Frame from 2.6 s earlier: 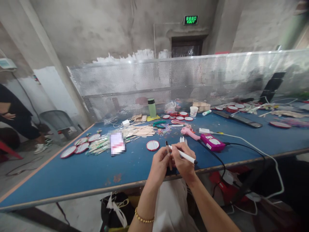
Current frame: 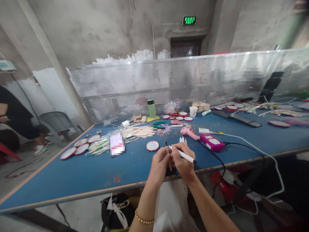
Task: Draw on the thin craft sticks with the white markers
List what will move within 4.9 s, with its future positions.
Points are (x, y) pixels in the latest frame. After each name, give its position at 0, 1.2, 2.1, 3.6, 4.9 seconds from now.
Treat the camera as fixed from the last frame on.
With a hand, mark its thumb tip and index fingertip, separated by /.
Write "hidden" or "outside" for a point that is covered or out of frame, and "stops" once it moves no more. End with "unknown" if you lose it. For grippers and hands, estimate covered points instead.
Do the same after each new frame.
white marker with black end: (182, 155) (182, 155) (182, 155) (181, 154) (190, 153)
right hand: (174, 146)/(172, 151) (174, 146)/(171, 150) (172, 146)/(171, 151) (172, 145)/(170, 149) (180, 143)/(178, 143)

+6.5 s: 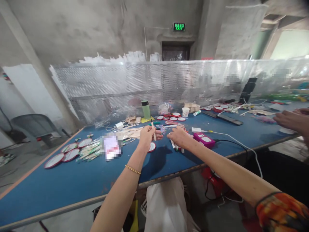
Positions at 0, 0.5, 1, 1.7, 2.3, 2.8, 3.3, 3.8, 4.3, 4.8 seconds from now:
thin wooden craft stick: (154, 131) (162, 137) (163, 141) (166, 144) (163, 140) (163, 141) (166, 144) (167, 144) (165, 142) (168, 146)
white marker with red end: hidden (182, 146) hidden hidden hidden (182, 144) (179, 146) (185, 137) (184, 133) (183, 137)
left hand: (156, 128)/(155, 128) (165, 134)/(163, 136) (168, 138)/(165, 139) (172, 143)/(168, 142) (166, 137)/(164, 138) (167, 139)/(165, 140) (172, 142)/(169, 143) (170, 144)/(168, 143) (168, 142)/(168, 139) (172, 145)/(170, 143)
right hand: (171, 137)/(171, 139) (178, 132)/(178, 134) (180, 151)/(181, 147) (184, 141)/(184, 143) (174, 141)/(175, 143) (181, 140)/(181, 143) (179, 143)/(180, 145) (182, 137)/(183, 138) (176, 129)/(176, 131) (175, 132)/(175, 136)

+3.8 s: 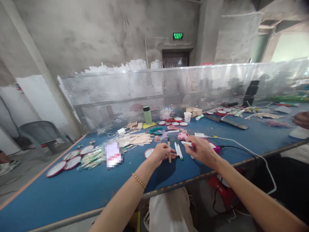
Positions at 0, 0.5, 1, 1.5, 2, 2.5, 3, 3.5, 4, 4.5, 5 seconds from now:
thin wooden craft stick: (169, 151) (168, 149) (171, 153) (171, 153) (171, 154) (168, 163) stops
white marker with red end: (188, 144) (187, 140) (187, 143) (185, 145) (188, 144) (191, 154) (181, 158) (180, 160) (179, 160) stops
left hand: (173, 150)/(171, 150) (171, 149)/(171, 146) (175, 152)/(173, 150) (178, 148)/(175, 149) (177, 152)/(175, 151) (174, 158)/(173, 159) (172, 157)/(171, 160) stops
right hand: (186, 144)/(186, 145) (178, 136)/(179, 138) (178, 139)/(178, 143) (175, 140)/(177, 146) (177, 139)/(178, 141) (181, 147)/(178, 150) (173, 152)/(170, 154) (170, 154)/(168, 158) stops

